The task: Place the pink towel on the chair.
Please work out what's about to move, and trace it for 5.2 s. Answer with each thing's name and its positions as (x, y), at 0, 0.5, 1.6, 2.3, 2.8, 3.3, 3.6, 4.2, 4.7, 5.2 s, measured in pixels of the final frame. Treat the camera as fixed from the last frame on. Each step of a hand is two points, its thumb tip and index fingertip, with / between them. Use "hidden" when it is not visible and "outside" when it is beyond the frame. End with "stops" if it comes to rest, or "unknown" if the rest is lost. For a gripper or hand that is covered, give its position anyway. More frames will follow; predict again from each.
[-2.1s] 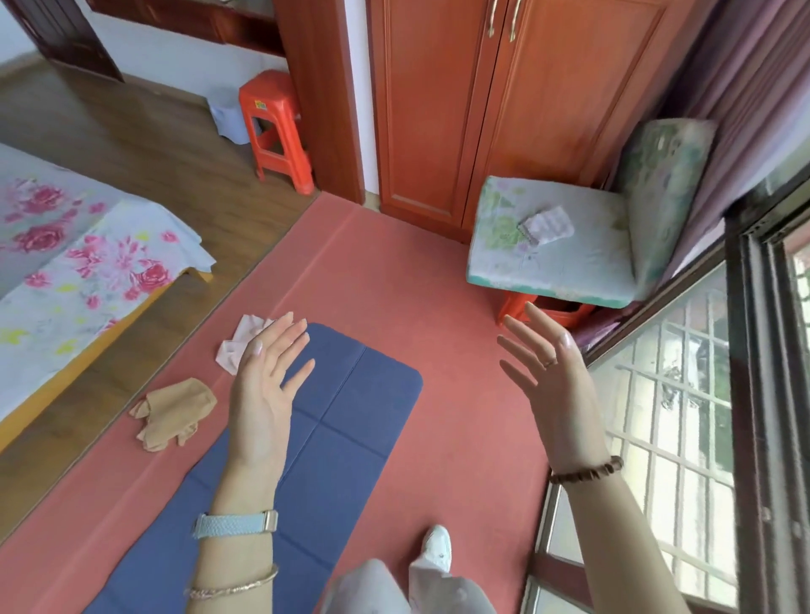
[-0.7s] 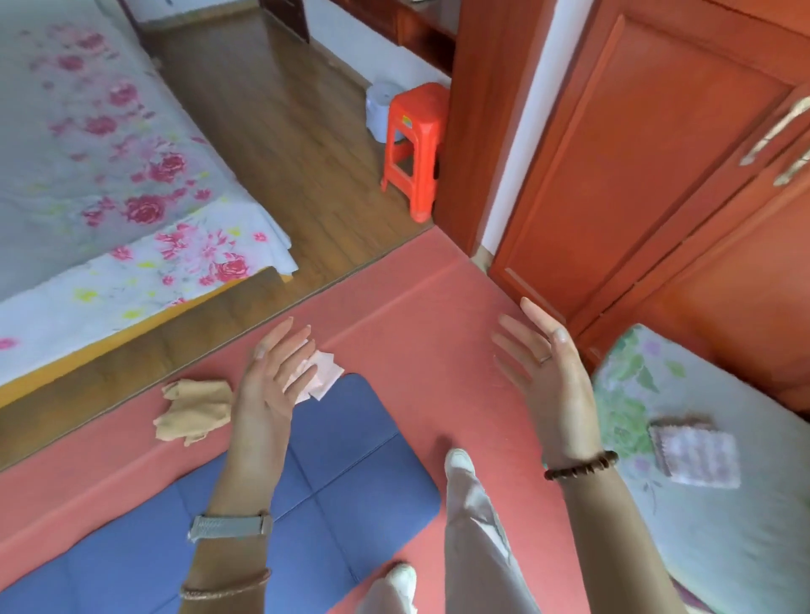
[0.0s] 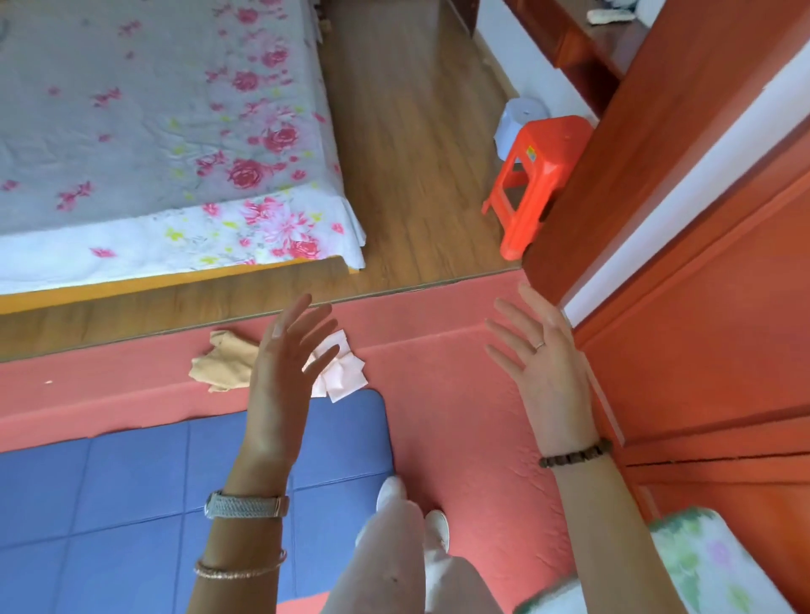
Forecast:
pale pink towel: (338, 368) (338, 368) (338, 368) (338, 368) (338, 368) (338, 368) (323, 367) (325, 373) (315, 366) (299, 359)
left hand: (283, 323)/(310, 295) (238, 196)/(256, 202) (126, 190)/(124, 188) (193, 256)/(188, 266) (270, 346)/(263, 355) (319, 373)/(300, 382) (322, 370)/(301, 385) (331, 377)/(311, 382) (312, 373)/(302, 371) (297, 354)/(290, 361)
right hand: (534, 301)/(510, 283) (405, 159)/(385, 155) (217, 90)/(202, 99) (208, 187)/(202, 199) (270, 293)/(270, 300) (294, 337)/(292, 339) (301, 342)/(293, 338) (320, 348)/(315, 347) (318, 351)/(306, 348) (306, 350)/(294, 346)

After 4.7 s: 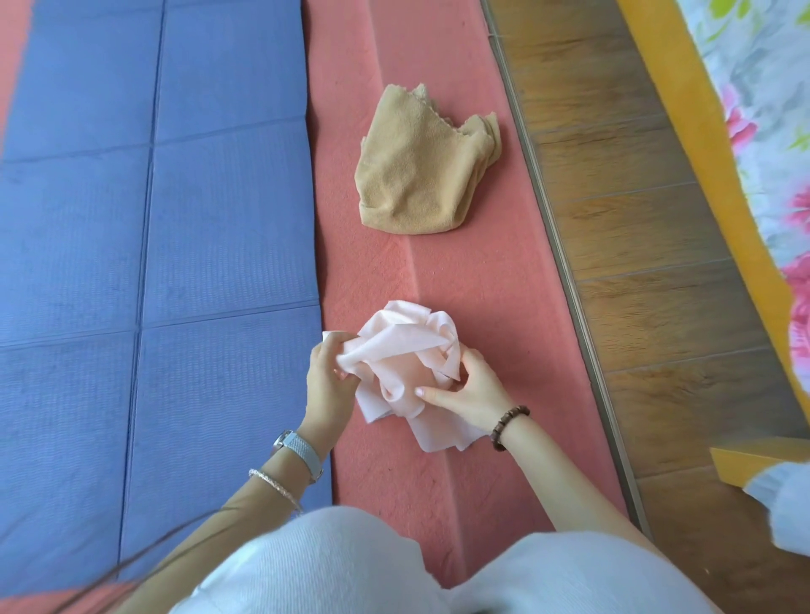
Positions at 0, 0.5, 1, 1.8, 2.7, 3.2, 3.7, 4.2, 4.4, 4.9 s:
pale pink towel: (405, 367) (405, 327) hidden hidden hidden hidden hidden hidden hidden hidden
left hand: (359, 372)/(362, 346) (386, 336)/(373, 313) (245, 177)/(246, 127) unknown
right hand: (415, 392)/(430, 352) (406, 361)/(425, 319) (398, 279)/(440, 190) unknown

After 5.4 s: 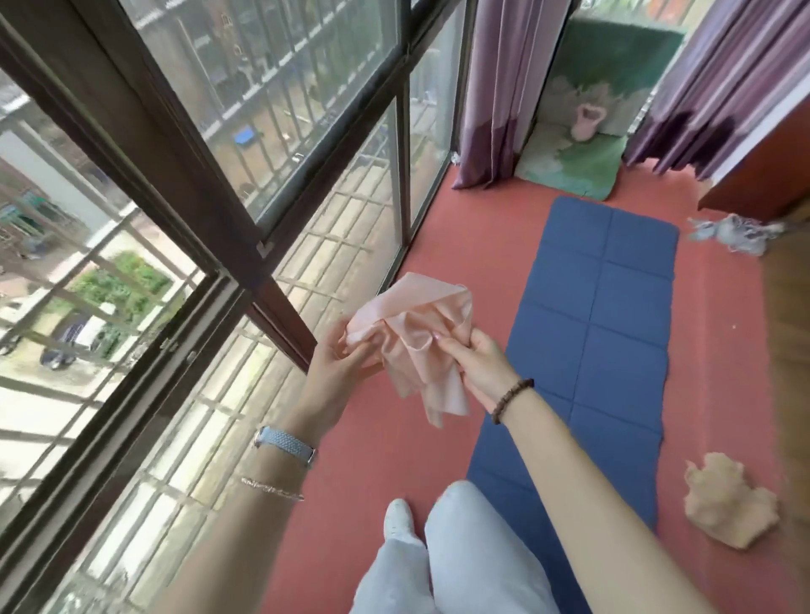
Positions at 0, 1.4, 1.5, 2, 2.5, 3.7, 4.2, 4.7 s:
pale pink towel: (416, 333) (581, 100) (576, 85) (570, 41) (617, 15) outside outside outside
left hand: (382, 338)/(378, 319) (547, 121)/(543, 119) (545, 100)/(539, 101) (540, 69)/(539, 69) (590, 38)/(587, 41) outside outside outside
right hand: (433, 338)/(432, 330) (582, 136)/(578, 134) (576, 119)/(574, 117) (572, 69)/(567, 84) (616, 47)/(611, 56) outside outside (667, 3)/(665, 9)

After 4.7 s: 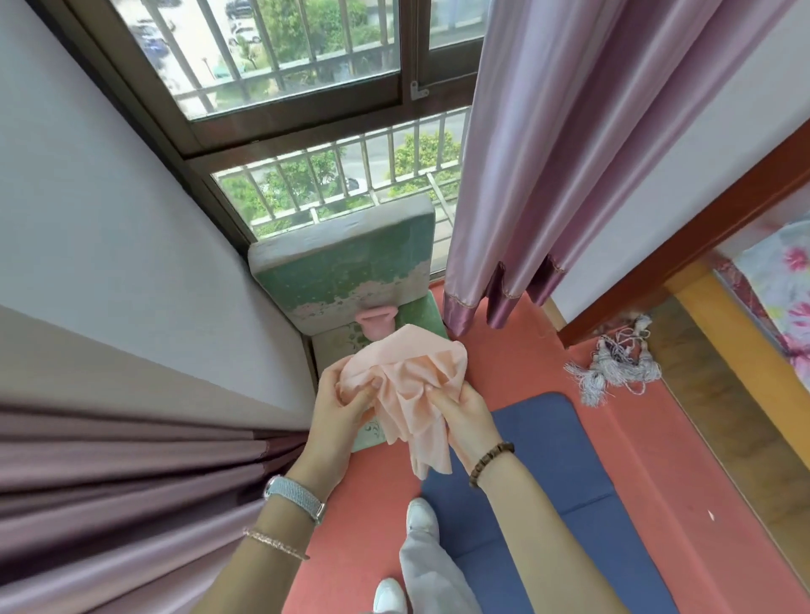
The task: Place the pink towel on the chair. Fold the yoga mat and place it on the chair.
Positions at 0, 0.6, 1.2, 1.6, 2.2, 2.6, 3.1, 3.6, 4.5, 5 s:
pale pink towel: (408, 384) (418, 350) (356, 342) (333, 337) (335, 340) stops
left hand: (381, 376)/(362, 358) (390, 336)/(377, 335) (339, 344)/(334, 345) (324, 350)/(319, 350) (326, 350)/(326, 347) (326, 351)/(322, 347) (323, 352)/(327, 347) (323, 367)/(331, 361) (364, 436)/(389, 429) (504, 558)/(528, 552)
right hand: (426, 387)/(425, 380) (428, 339)/(431, 336) (365, 341)/(368, 340) (346, 339)/(346, 337) (347, 341)/(346, 339) (352, 343)/(352, 345) (376, 332)/(369, 333) (430, 348)/(411, 345) (602, 527)/(561, 482) outside

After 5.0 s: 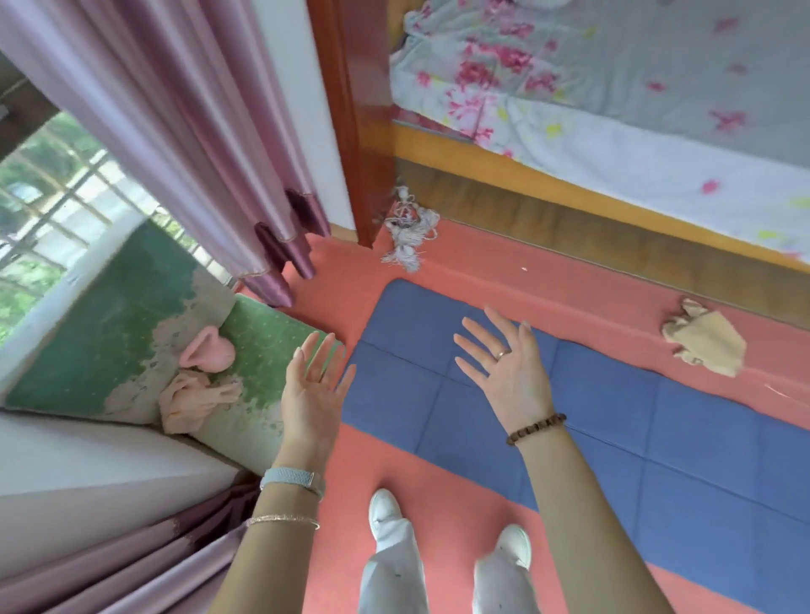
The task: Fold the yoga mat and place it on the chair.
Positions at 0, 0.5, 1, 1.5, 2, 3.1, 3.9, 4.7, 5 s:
left hand: (312, 350)/(329, 334) (531, 357)/(534, 340) (664, 372)/(665, 358) outside outside outside outside outside outside
right hand: (529, 321)/(490, 310) (790, 394)/(731, 373) outside outside outside unknown

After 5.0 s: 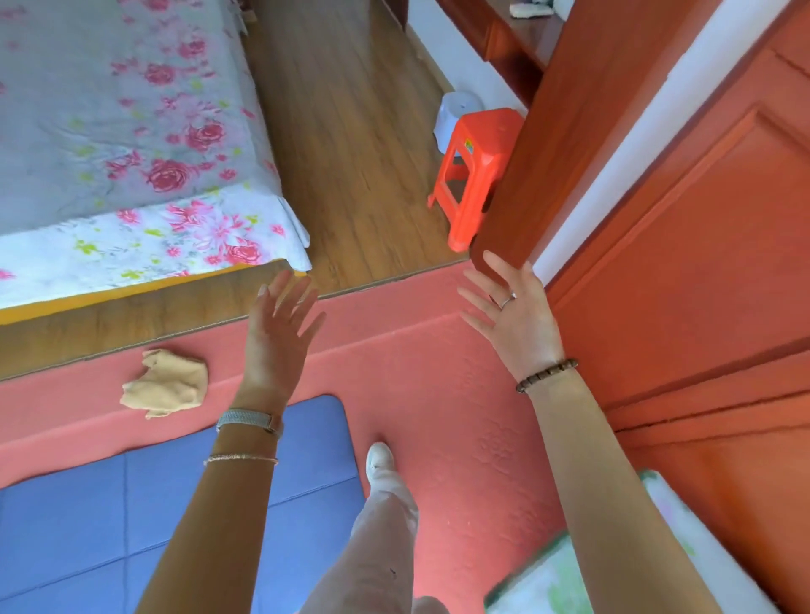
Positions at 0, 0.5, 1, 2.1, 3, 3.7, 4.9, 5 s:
left hand: (268, 281)/(293, 265) (249, 180)/(270, 170) (227, 142)/(235, 139) outside outside (38, 452)/(27, 475) (239, 510)/(231, 522) (241, 503)/(234, 516)
right hand: (519, 257)/(478, 250) (433, 130)/(400, 133) (369, 72)/(345, 85) outside outside outside (168, 491)/(160, 509) (173, 490)/(165, 507)

